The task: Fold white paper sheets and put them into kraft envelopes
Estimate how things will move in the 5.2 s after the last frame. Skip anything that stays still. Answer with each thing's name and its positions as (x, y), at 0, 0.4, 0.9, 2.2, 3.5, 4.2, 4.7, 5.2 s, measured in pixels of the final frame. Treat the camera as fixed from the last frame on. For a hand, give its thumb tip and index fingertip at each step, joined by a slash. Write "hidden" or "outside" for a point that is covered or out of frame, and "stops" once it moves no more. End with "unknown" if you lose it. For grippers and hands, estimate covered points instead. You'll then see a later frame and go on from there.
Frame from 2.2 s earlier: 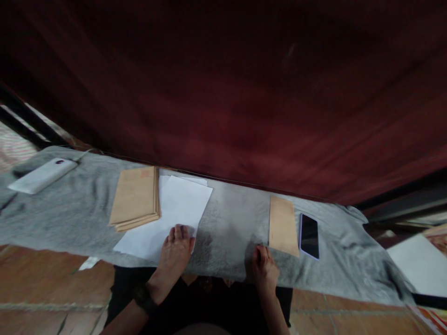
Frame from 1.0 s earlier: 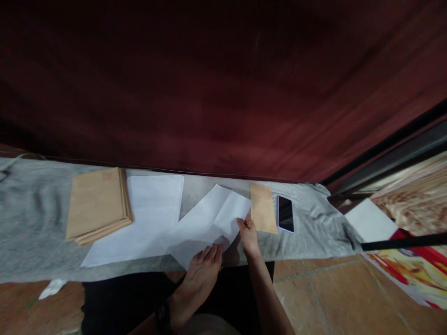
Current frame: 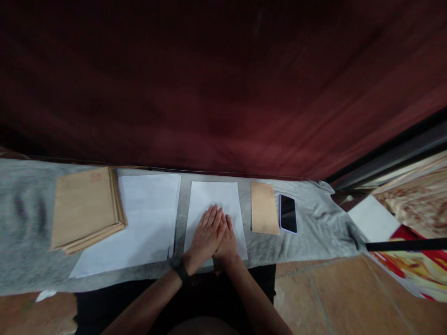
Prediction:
white paper sheet: (215, 220) (215, 220) (215, 220) (215, 220) (217, 231) (219, 220) (219, 214) (219, 213)
left hand: (222, 226)/(222, 210) (215, 197)/(212, 186) (210, 213)/(211, 198) (211, 252)/(207, 229) (194, 266)/(200, 260) (196, 227)/(195, 232) (197, 214)/(195, 219) (197, 208)/(193, 212)
right hand: (209, 236)/(209, 215) (210, 228)/(212, 213) (214, 210)/(212, 198) (229, 246)/(232, 229) (244, 258)/(239, 257) (245, 231)/(243, 232) (243, 224)/(244, 224) (243, 217)/(245, 218)

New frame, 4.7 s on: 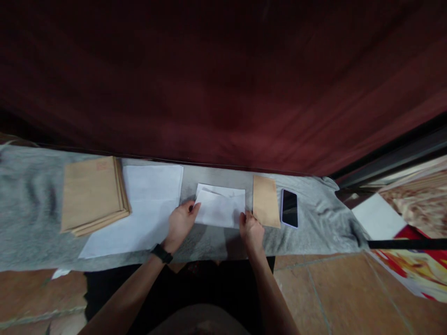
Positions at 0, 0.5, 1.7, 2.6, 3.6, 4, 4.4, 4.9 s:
left hand: (198, 204)/(196, 210) (198, 199)/(195, 203) (200, 200)/(198, 200) (226, 209)/(225, 195) (225, 209)/(225, 196) (225, 209)/(225, 196) (228, 211)/(228, 197) (224, 212)/(227, 198)
right hand: (244, 216)/(245, 216) (244, 210)/(246, 210) (218, 206)/(222, 193) (243, 214)/(246, 202) (265, 221)/(263, 207) (258, 229)/(263, 216) (259, 214)/(264, 203) (231, 207)/(236, 195)

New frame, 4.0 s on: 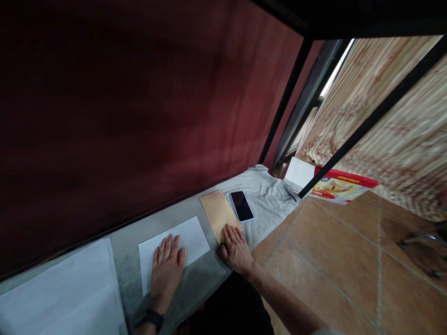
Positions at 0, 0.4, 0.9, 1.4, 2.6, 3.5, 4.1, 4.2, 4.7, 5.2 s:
white paper sheet: (173, 251) (173, 251) (173, 251) (173, 251) (173, 251) (175, 251) (164, 230) (169, 249) (175, 257) (175, 257)
left hand: (181, 252)/(177, 237) (186, 251)/(181, 237) (183, 255)/(181, 238) (174, 261)/(167, 244) (170, 265)/(161, 251) (173, 272)/(161, 257) (137, 292)/(131, 273) (127, 301)/(125, 279) (192, 255)/(195, 241) (168, 242)/(165, 229)
right hand: (223, 246)/(223, 230) (217, 232)/(218, 219) (185, 247)/(186, 230) (177, 248)/(178, 232) (183, 243)/(185, 226) (199, 239)/(202, 230) (190, 238)/(183, 235) (189, 260)/(177, 262) (195, 283)/(180, 275) (198, 280)/(180, 275)

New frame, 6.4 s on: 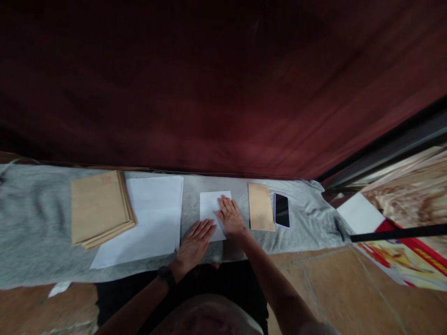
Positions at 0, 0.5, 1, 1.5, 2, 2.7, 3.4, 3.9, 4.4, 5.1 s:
left hand: (207, 242)/(217, 228) (207, 241)/(215, 229) (207, 240)/(217, 227) (207, 242)/(217, 228) (209, 243)/(216, 228) (215, 231)/(210, 215) (232, 225)/(233, 212) (220, 209)/(218, 197) (207, 246)/(211, 230) (204, 240)/(215, 230)
right hand: (218, 214)/(218, 201) (206, 215)/(202, 206) (208, 202)/(205, 192) (221, 212)/(222, 199) (225, 236)/(224, 220) (225, 235)/(224, 220) (224, 236)/(223, 222) (225, 235)/(225, 220) (226, 235)/(225, 221) (225, 238)/(224, 224)

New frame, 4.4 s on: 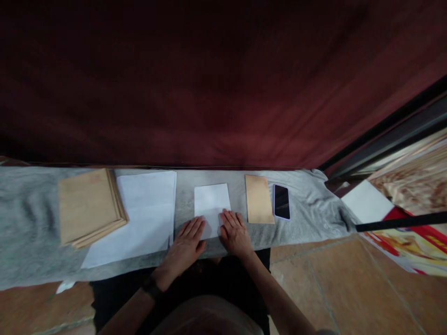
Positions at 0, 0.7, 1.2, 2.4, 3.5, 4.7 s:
white paper sheet: (213, 209) (213, 209) (210, 218) stops
left hand: (202, 241)/(206, 225) (198, 235)/(210, 225) (190, 246)/(201, 233) (208, 221)/(206, 206) (218, 253)/(221, 231) (217, 249)/(219, 232)
right hand: (222, 230)/(220, 216) (220, 233)/(219, 219) (230, 244)/(219, 234) (225, 245)/(221, 228) (228, 239)/(220, 230) (220, 204)/(222, 192)

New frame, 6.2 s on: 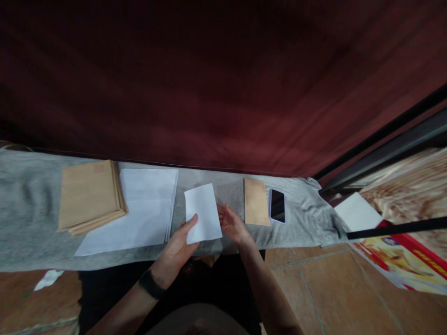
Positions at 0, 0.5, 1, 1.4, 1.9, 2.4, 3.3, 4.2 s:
white paper sheet: (203, 213) (211, 215) (213, 216) (211, 216) (212, 215) (212, 215) (207, 218) (208, 213)
left hand: (201, 216)/(205, 211) (196, 223)/(194, 227) (192, 224)/(191, 232) (193, 224)/(192, 231) (192, 219)/(191, 229) (192, 219)/(190, 226) (198, 249)/(208, 245) (195, 220)/(192, 224)
right hand: (225, 205)/(215, 208) (231, 208)/(230, 205) (201, 219)/(203, 205) (217, 203)/(221, 192) (198, 221)/(199, 206) (188, 240)/(184, 226) (227, 235)/(224, 220) (226, 222)/(224, 225)

